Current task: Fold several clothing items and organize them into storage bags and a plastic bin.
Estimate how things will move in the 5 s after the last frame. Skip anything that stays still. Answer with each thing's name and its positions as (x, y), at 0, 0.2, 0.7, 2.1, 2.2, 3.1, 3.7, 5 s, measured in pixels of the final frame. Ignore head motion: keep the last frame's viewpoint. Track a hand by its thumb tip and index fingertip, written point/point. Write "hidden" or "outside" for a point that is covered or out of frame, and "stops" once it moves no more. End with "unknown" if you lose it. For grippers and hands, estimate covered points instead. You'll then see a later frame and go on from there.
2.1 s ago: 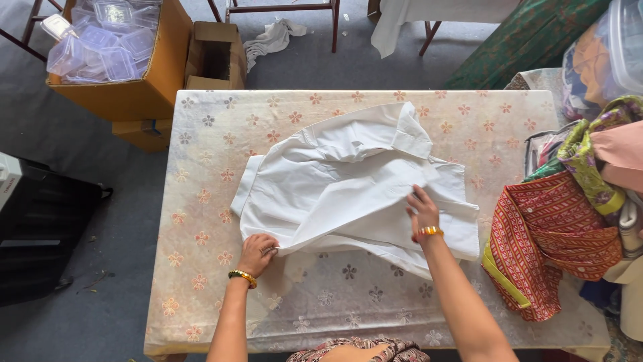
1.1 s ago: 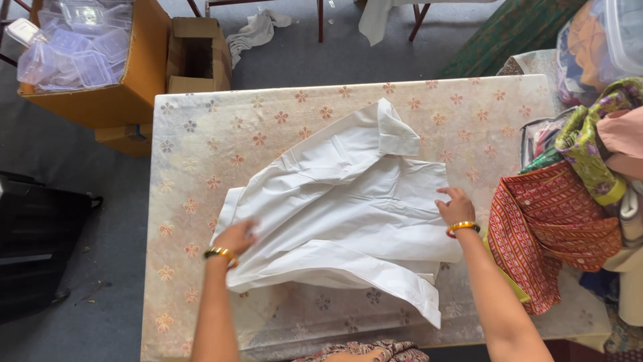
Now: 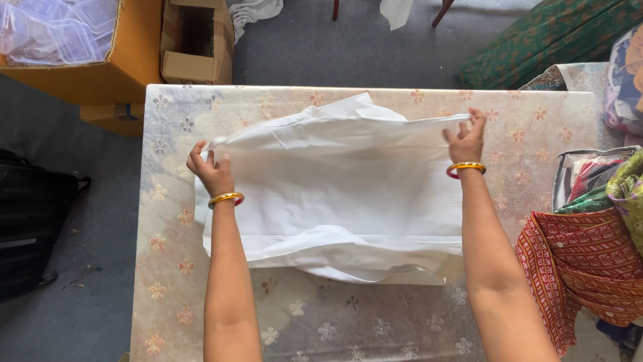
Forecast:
white long-sleeved shirt: (337, 191) (330, 192) (334, 201) (334, 178) (338, 177) (336, 207) (317, 204) (350, 198)
left hand: (227, 155)/(205, 141) (272, 191)/(256, 171) (249, 280)/(272, 257) (221, 235)/(218, 230) (219, 230)/(215, 229) (288, 279)/(286, 261) (287, 273)/(278, 251) (225, 272)/(213, 264)
right hand: (448, 125)/(465, 114) (410, 189)/(424, 159) (428, 292)/(420, 281) (444, 222)/(461, 211) (452, 221)/(459, 222) (347, 188)/(333, 185) (383, 132)/(380, 138) (471, 247)/(482, 245)

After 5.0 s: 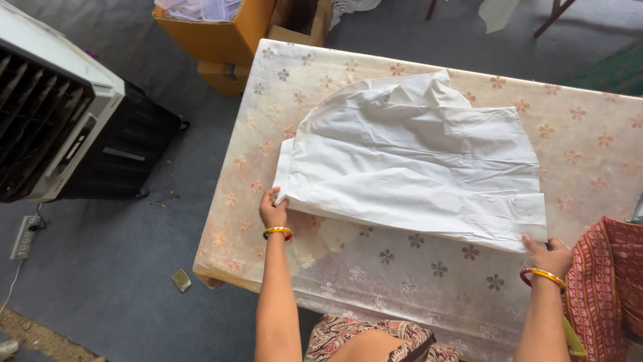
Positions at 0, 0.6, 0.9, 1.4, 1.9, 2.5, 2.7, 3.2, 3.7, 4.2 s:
left hand: (286, 199)/(279, 189) (404, 229)/(411, 207) (325, 200)/(317, 178) (328, 199)/(319, 176) (279, 186)/(272, 187) (385, 211)/(390, 190) (340, 197)/(333, 173) (339, 196)/(333, 173) (327, 198)/(315, 180) (318, 198)/(306, 194)
right hand: (522, 237)/(534, 239) (406, 229)/(413, 205) (468, 228)/(488, 208) (468, 227)/(488, 206) (469, 226)/(489, 205) (400, 218)/(407, 194) (469, 223)/(491, 204) (476, 224)/(497, 206) (507, 234)/(532, 231) (508, 238)/(519, 239)

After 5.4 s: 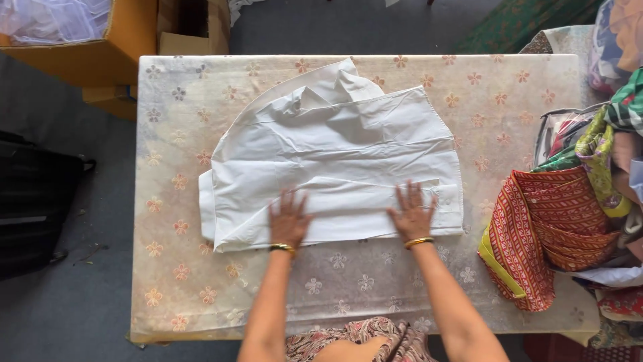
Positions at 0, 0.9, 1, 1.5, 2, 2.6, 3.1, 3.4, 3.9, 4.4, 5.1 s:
white long-sleeved shirt: (334, 166) (323, 165) (317, 167) (321, 169) (319, 169) (323, 168) (321, 171) (321, 172) (316, 198) (342, 202) (329, 196)
left hand: (312, 215)/(304, 191) (282, 205)/(268, 189) (282, 203)/(270, 195) (349, 224)/(350, 203) (267, 216)/(246, 197) (254, 195)/(241, 184) (262, 109)/(251, 98) (226, 114)/(226, 111) (202, 214)/(201, 204) (223, 178)/(217, 168) (292, 129)/(296, 127)
right hand: (387, 210)/(397, 184) (412, 200)/(428, 174) (423, 198)/(438, 174) (362, 214)/(365, 191) (409, 207)/(422, 185) (422, 188)/(425, 181) (408, 105)/(392, 81) (425, 117)/(426, 117) (434, 190)/(430, 181) (441, 168)/(444, 165) (361, 200)/(372, 175)

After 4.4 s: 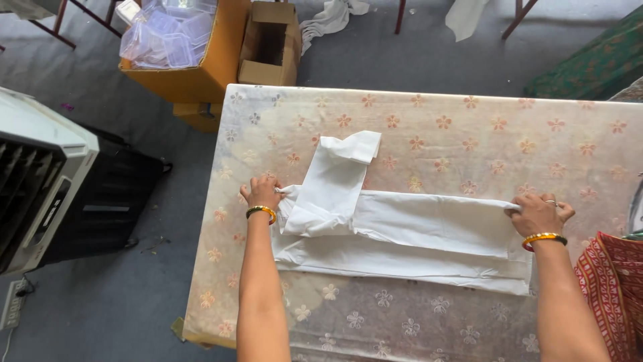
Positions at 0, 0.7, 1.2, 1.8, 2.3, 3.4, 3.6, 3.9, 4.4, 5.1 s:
white long-sleeved shirt: (397, 233) (388, 227) (388, 233) (379, 229) (381, 230) (375, 227) (378, 233) (388, 235) (384, 233) (370, 226)
left hand: (283, 197)/(280, 187) (358, 158)/(362, 156) (384, 249)/(382, 223) (311, 207)/(302, 197) (380, 219)/(383, 199) (318, 201)/(301, 186) (283, 194)/(266, 195) (286, 185)/(287, 186) (288, 181)/(279, 175) (299, 251)/(293, 243)
right hand: (510, 211)/(513, 208) (422, 236)/(435, 211) (442, 288)/(449, 281) (494, 228)/(516, 210) (422, 224)/(430, 202) (484, 215)/(507, 201) (499, 206)/(519, 197) (505, 203)/(527, 189) (504, 201)/(520, 189) (490, 269)/(515, 253)

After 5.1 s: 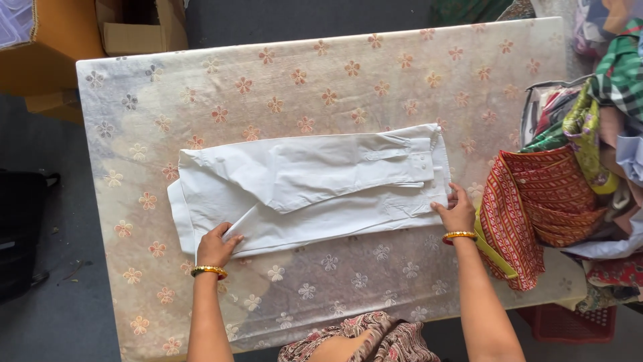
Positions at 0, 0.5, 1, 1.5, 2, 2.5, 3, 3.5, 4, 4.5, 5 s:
white long-sleeved shirt: (311, 191) (317, 196) (324, 200) (331, 203) (338, 201) (321, 199) (324, 195) (324, 197) (326, 195) (323, 197) (319, 198)
left hand: (243, 236)/(235, 229) (239, 248)/(232, 237) (248, 258)/(237, 237) (282, 213)/(291, 199) (294, 227)/(300, 203) (291, 178)/(269, 156) (265, 177)/(240, 158) (324, 182)/(313, 158) (241, 174)/(217, 156) (339, 186)/(324, 164) (405, 189)/(400, 166)
right hand: (432, 204)/(451, 184) (437, 211)/(443, 204) (444, 226)/(453, 219) (417, 194)/(406, 176) (425, 194)/(413, 178) (372, 165)/(379, 140) (397, 158)/(408, 131) (337, 190)/(340, 164) (395, 168)/(403, 148) (428, 179)/(462, 158) (425, 182)/(433, 172)

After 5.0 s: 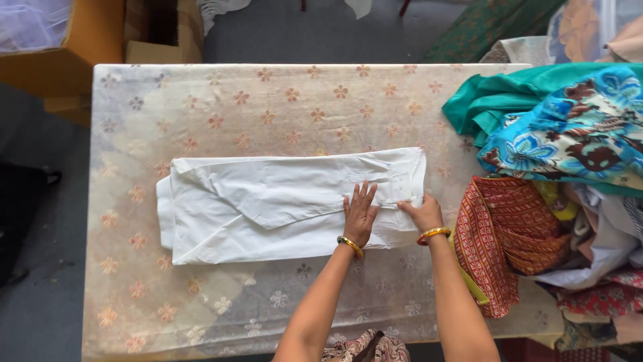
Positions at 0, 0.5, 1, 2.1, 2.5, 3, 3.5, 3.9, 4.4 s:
white long-sleeved shirt: (295, 206) (266, 213) (245, 210) (233, 195) (234, 199) (237, 196) (240, 199) (247, 198) (241, 200)
left hand: (377, 206)/(375, 185) (307, 204)/(317, 186) (227, 216)/(242, 191) (215, 217)/(197, 196) (185, 207)/(166, 193) (187, 161)/(175, 156) (188, 159)/(171, 140) (190, 153)/(184, 140) (245, 185)/(242, 161)
right hand: (398, 204)/(407, 196) (303, 222)/(299, 185) (231, 237)/(228, 198) (196, 190)/(193, 166) (228, 152)/(227, 139) (206, 168)/(200, 152) (191, 164)/(189, 152) (268, 156)/(279, 151) (260, 187)/(257, 165)

